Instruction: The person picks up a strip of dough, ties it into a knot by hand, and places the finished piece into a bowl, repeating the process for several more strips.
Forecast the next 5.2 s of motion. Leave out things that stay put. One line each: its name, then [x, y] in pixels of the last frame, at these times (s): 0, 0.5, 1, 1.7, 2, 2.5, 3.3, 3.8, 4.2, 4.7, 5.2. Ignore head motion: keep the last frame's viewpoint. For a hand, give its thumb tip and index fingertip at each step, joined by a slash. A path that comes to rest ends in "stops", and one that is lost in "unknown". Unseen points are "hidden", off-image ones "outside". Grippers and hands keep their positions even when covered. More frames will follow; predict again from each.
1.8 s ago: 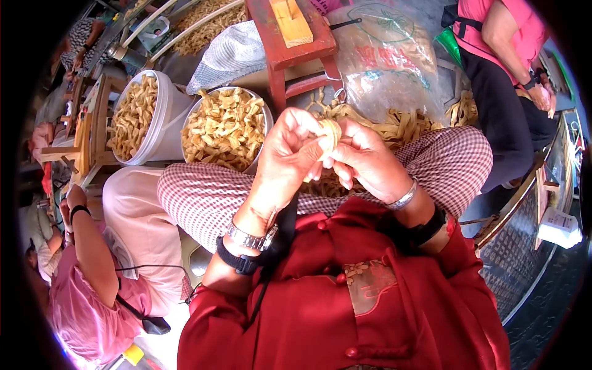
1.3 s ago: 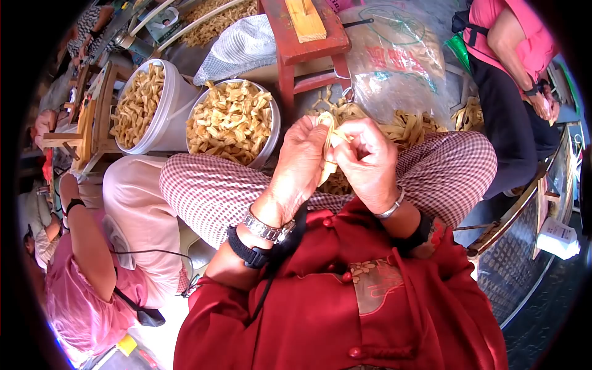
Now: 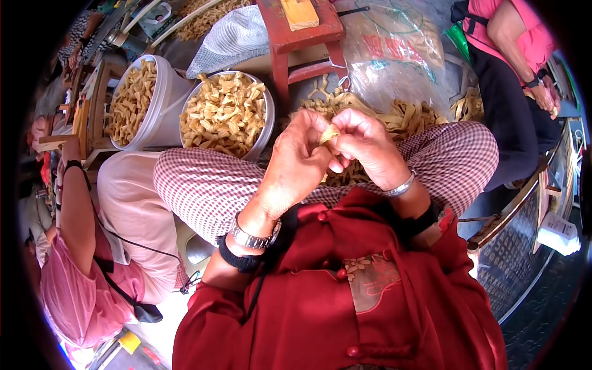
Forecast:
pale yellow dough strip: [328, 135] [324, 128] [316, 136] [339, 143] [342, 141] [347, 147] [361, 142] [347, 137] [358, 126] [352, 132] [337, 126]
left hand: [327, 148]/[329, 131] [325, 132]/[321, 121] [318, 133]/[317, 127] [334, 149]/[342, 137] [332, 146]/[343, 133] [338, 148]/[352, 139] [346, 157]/[358, 122] [334, 137]/[336, 106] [336, 144]/[344, 118] [338, 139]/[342, 118] [321, 110]/[328, 112]
right hand: [333, 138]/[332, 135] [335, 137]/[331, 122] [331, 128]/[322, 111] [351, 119]/[352, 123] [355, 118]/[349, 123] [359, 122]/[350, 149] [379, 109]/[384, 138] [360, 115]/[334, 137] [349, 133]/[342, 134] [377, 104]/[353, 119] [357, 103]/[348, 115]

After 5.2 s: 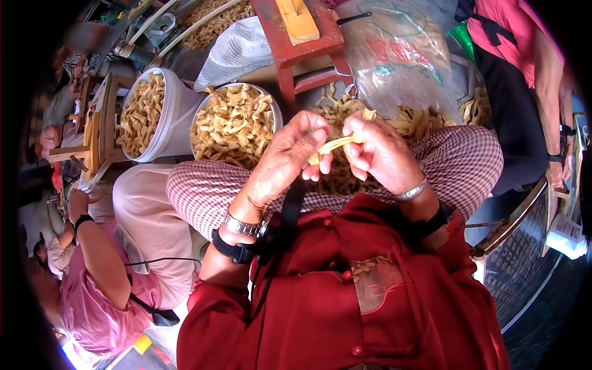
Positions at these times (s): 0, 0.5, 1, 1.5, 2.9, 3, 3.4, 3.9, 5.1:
pale yellow dough strip: [339, 143] [326, 138] [301, 1] outside hidden hidden hidden hidden hidden
left hand: [322, 129]/[329, 129] [303, 133]/[303, 133] outside/[285, 2] outside [293, 117]/[298, 123] [294, 118]/[298, 124] [298, 122]/[301, 128] [299, 123]/[302, 131] [300, 126]/[303, 130]
right hand: [357, 120]/[350, 132] [346, 119]/[348, 121] outside outside [388, 127]/[385, 117] [386, 129]/[385, 118] [383, 127]/[380, 117] [383, 146]/[378, 136] [357, 83]/[358, 77]

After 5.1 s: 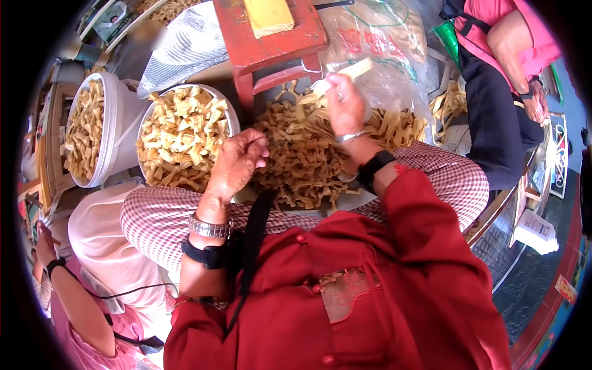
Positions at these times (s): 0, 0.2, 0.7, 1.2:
pale yellow dough strip: [335, 81] [331, 79] [255, 222] [315, 206]
left hand: [263, 141]/[267, 145] [273, 139]/[281, 152] [290, 149]/[305, 152] [299, 212]/[302, 202]
right hand: [331, 86]/[332, 78] [332, 67]/[341, 44] [247, 239]/[242, 229] [325, 164]/[300, 166]

